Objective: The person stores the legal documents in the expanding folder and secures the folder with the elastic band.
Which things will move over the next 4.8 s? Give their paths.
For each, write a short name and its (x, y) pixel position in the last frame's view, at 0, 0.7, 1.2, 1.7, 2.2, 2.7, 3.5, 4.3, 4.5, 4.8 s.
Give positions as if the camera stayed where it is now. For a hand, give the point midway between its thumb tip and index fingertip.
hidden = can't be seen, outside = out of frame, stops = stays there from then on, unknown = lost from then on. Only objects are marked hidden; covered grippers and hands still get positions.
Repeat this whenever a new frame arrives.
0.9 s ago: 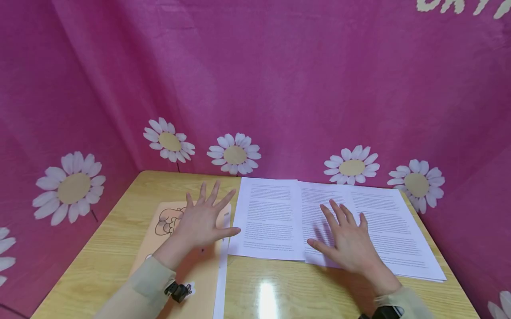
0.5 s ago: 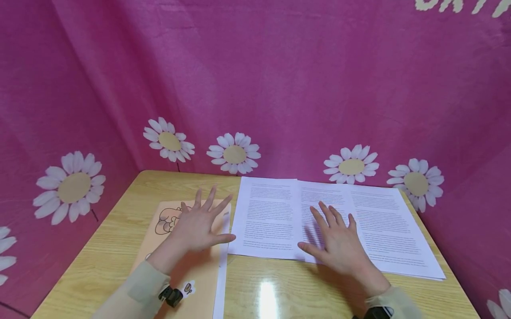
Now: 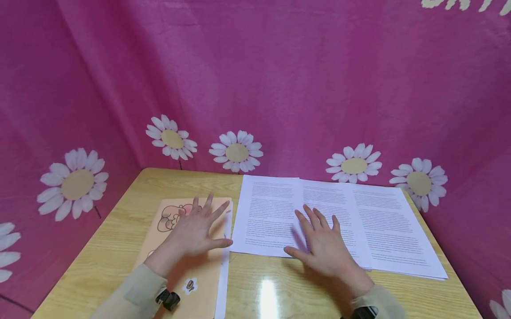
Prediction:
left hand: (234, 218) (234, 228) (235, 239) (233, 244) (228, 244) (231, 244) (233, 248) (229, 242) (228, 246) (225, 243)
right hand: (293, 225) (263, 234) (244, 241) (234, 245) (230, 246) stops

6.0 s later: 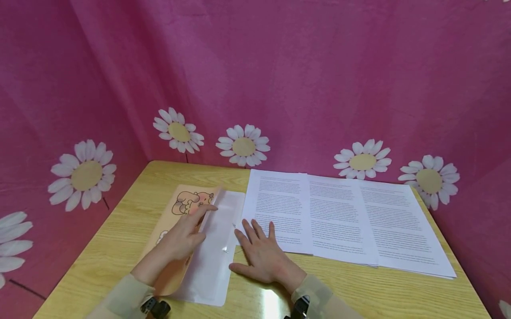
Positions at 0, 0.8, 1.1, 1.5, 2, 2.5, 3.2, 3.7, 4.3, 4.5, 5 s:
left hand: (215, 217) (194, 208) (188, 204) (181, 200) (183, 202) (187, 204) stops

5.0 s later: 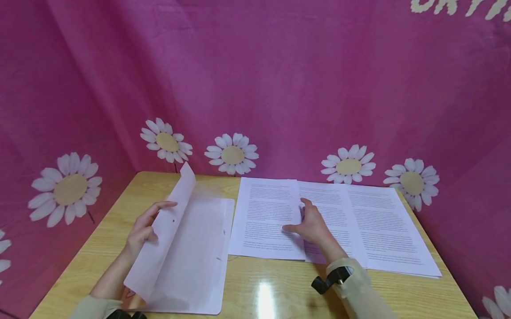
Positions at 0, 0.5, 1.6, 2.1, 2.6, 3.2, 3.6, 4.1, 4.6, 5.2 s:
stack of printed white documents: (267, 217) (267, 217) (268, 216) (267, 216) (267, 219) (272, 218) (273, 221) (275, 217) (277, 213) (278, 211)
right hand: (295, 211) (295, 212) (292, 216) (295, 210) (294, 209) (298, 210) (301, 213) (302, 210) (306, 208) (309, 206)

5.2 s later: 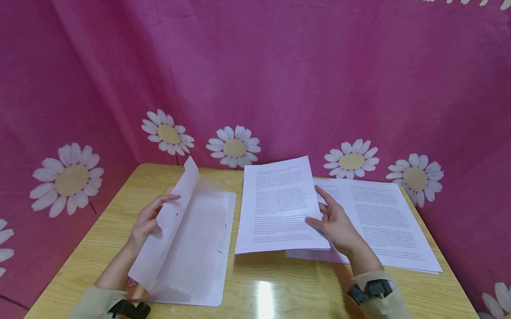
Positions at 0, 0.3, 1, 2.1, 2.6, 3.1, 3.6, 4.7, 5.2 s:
peach cartoon expanding folder: (184, 244) (184, 244) (185, 244) (183, 243) (181, 243) (178, 243) (173, 243) stops
stack of printed white documents: (279, 206) (278, 203) (267, 201) (235, 224) (226, 227) (219, 228) (210, 230) (203, 230) (202, 231)
right hand: (311, 201) (311, 197) (303, 195) (269, 209) (261, 212) (254, 213) (245, 216) (237, 214) (237, 218)

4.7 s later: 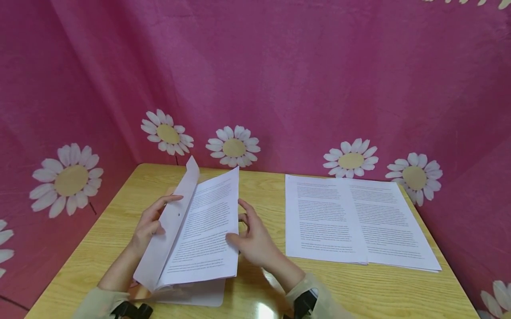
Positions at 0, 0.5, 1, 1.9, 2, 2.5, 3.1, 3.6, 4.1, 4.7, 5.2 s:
right hand: (237, 214) (237, 218) (240, 215) (240, 219) (241, 219) (239, 220) (232, 218) (234, 217) (228, 219) (226, 220) (222, 221)

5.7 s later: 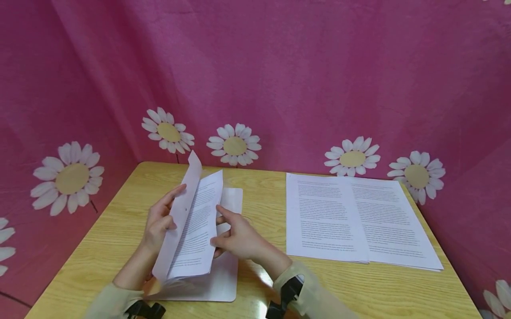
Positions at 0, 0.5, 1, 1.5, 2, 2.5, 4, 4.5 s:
right hand: (218, 220) (219, 221) (234, 223) (275, 218) (327, 212) (350, 213) (346, 214) (344, 215)

